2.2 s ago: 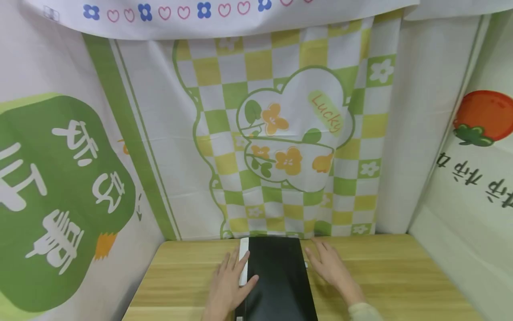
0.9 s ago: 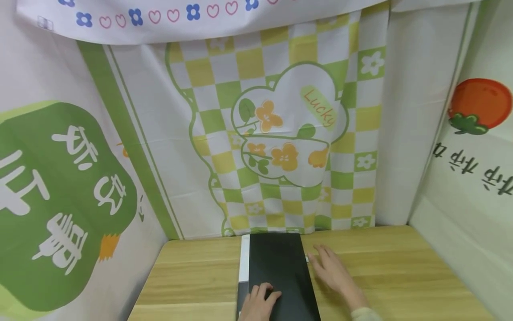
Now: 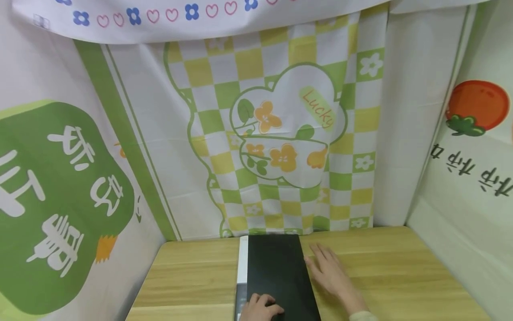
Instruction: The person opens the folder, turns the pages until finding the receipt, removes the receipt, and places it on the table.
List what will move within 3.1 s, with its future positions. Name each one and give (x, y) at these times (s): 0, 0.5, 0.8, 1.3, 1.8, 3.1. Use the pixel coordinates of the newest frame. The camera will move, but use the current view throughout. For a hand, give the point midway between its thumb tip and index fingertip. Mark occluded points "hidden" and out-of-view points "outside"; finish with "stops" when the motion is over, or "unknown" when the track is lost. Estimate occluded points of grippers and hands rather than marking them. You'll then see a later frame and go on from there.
black folder: (277, 279) (277, 276) (277, 275) (273, 271) (267, 271) hidden

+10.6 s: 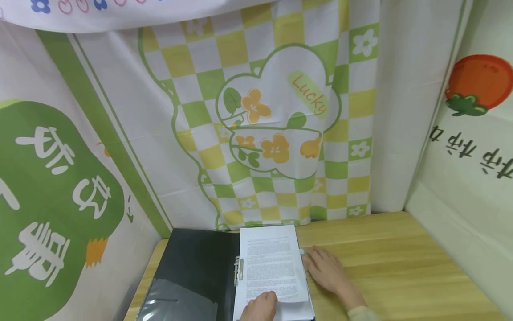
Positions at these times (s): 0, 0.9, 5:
left hand: (279, 305) (263, 293) unknown

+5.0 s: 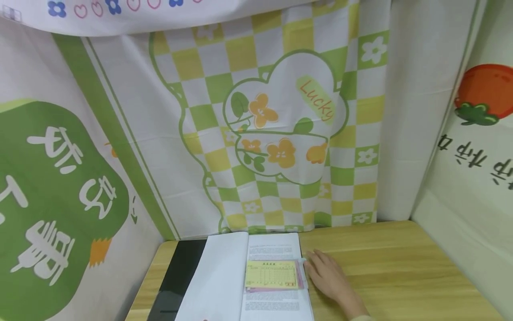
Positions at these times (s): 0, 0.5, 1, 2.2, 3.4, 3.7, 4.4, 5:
right hand: (309, 255) (307, 256) (308, 256) (310, 257) (306, 257) (306, 254) (303, 259) (298, 261)

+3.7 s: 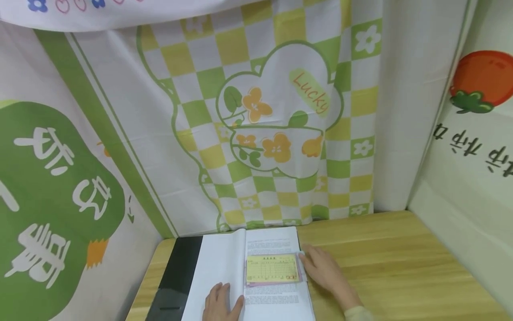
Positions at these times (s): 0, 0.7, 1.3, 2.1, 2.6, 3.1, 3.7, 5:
right hand: (304, 248) (301, 253) (297, 255) (294, 258) stops

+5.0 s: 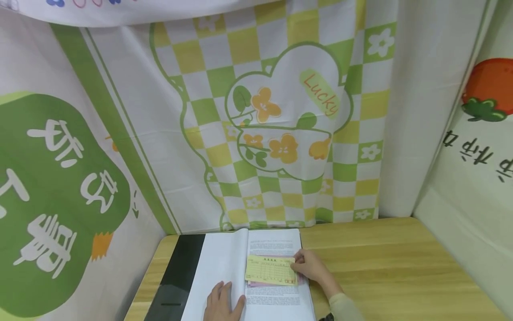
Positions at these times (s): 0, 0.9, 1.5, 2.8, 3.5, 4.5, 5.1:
yellow receipt: (272, 270) (273, 265) (282, 262) (313, 264) (336, 269) (340, 270) (341, 272)
right hand: (296, 262) (297, 255) (306, 252) (336, 253) (358, 257) stops

